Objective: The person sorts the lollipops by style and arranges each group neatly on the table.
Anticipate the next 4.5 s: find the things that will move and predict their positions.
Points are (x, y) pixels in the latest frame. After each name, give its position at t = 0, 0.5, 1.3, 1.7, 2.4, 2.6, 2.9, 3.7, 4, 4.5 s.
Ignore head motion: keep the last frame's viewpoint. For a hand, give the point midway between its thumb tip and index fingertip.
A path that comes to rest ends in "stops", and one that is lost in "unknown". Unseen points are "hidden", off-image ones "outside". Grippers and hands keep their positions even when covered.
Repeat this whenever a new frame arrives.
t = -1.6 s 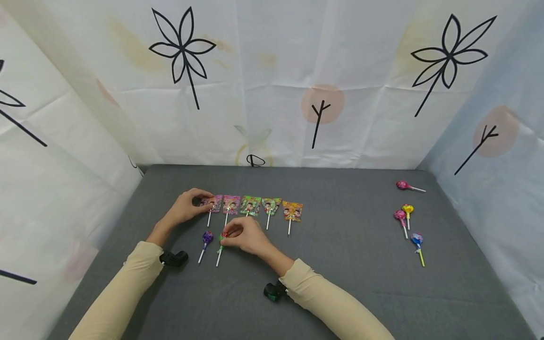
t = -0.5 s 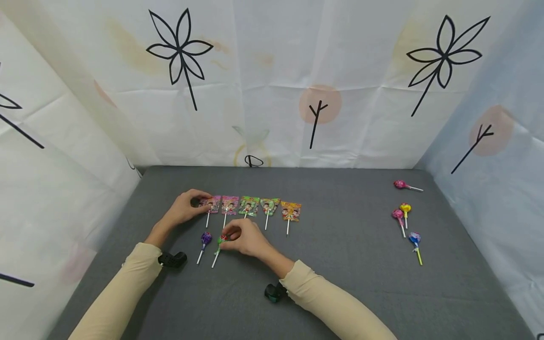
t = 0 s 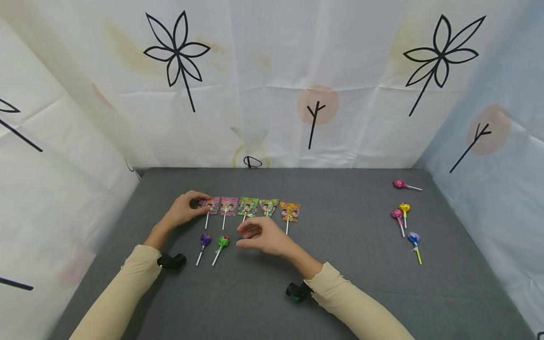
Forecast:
blue round lollipop with yellow stick: (416, 245) (416, 245) (416, 245) (416, 245) (416, 245) (416, 244) (416, 244) (378, 228) (359, 228) (325, 229)
right hand: (237, 239) (277, 229) (340, 223) (378, 219) (414, 232) (414, 236) (413, 237) (380, 223) (361, 222) (327, 223)

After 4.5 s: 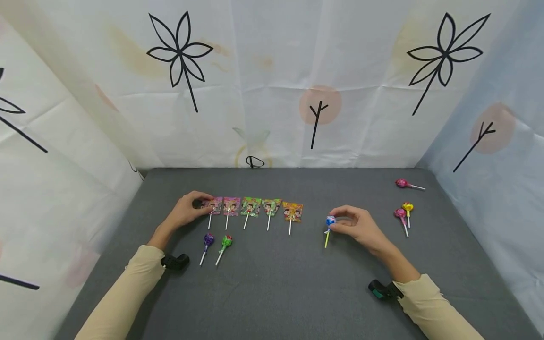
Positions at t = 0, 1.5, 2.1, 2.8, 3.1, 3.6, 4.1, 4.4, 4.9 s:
blue round lollipop with yellow stick: (329, 229) (256, 249) (242, 253) stops
right hand: (330, 223) (254, 242) (240, 247) (239, 245) (239, 244) (262, 239) (299, 231) (323, 228) (378, 218)

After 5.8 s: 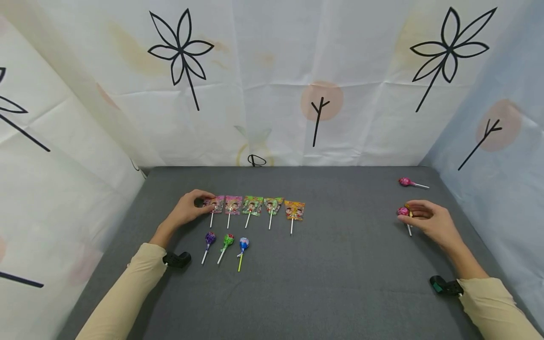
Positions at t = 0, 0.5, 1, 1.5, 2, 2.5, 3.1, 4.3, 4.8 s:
pink round lollipop: (405, 217) (405, 218) (403, 217) (387, 214) (358, 221) (319, 233) (272, 251) (258, 251) (257, 250)
right hand: (406, 212) (403, 213) (402, 211) (385, 209) (355, 214) (316, 227) (269, 244) (254, 246) (255, 245)

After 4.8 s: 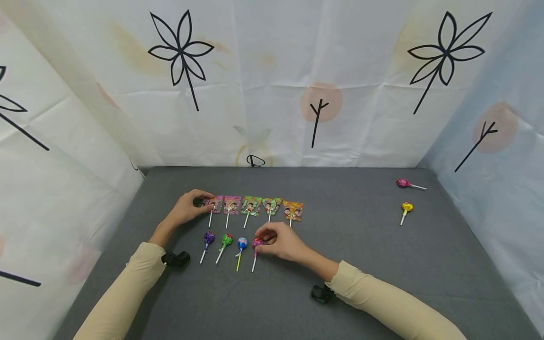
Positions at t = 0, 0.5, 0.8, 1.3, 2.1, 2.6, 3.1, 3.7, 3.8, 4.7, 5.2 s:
yellow round lollipop: (405, 211) (405, 211) (405, 211) (405, 211) (405, 211) (405, 211) (405, 211) (404, 212) (406, 212) (354, 224) (307, 241)
right hand: (254, 245) (276, 240) (301, 236) (347, 231) (395, 223) (414, 215) (409, 207) (407, 208) (407, 207) (353, 217) (306, 235)

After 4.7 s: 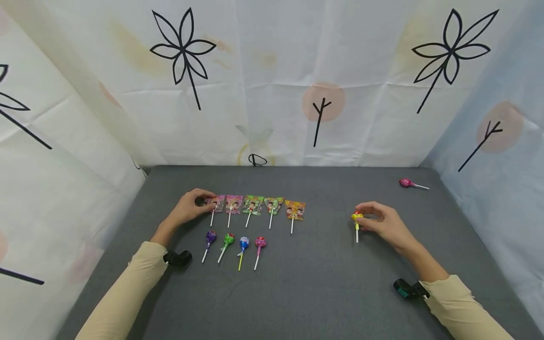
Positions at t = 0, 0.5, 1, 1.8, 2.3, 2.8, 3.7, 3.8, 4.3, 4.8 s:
yellow round lollipop: (357, 224) (310, 241) (284, 251) (272, 254) stops
right hand: (356, 217) (309, 235) (281, 245) (271, 249) (271, 248) (273, 247) (335, 238) (343, 236) (381, 217) (403, 211)

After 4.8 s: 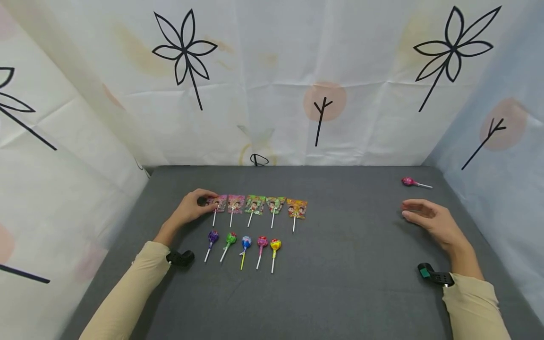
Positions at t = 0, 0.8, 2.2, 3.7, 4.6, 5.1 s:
pink round lollipop: (413, 183) (413, 183) (412, 180) (370, 197) (332, 228) (309, 247)
right hand: (405, 210) (419, 181) (409, 179) (368, 194) (332, 223) (308, 240)

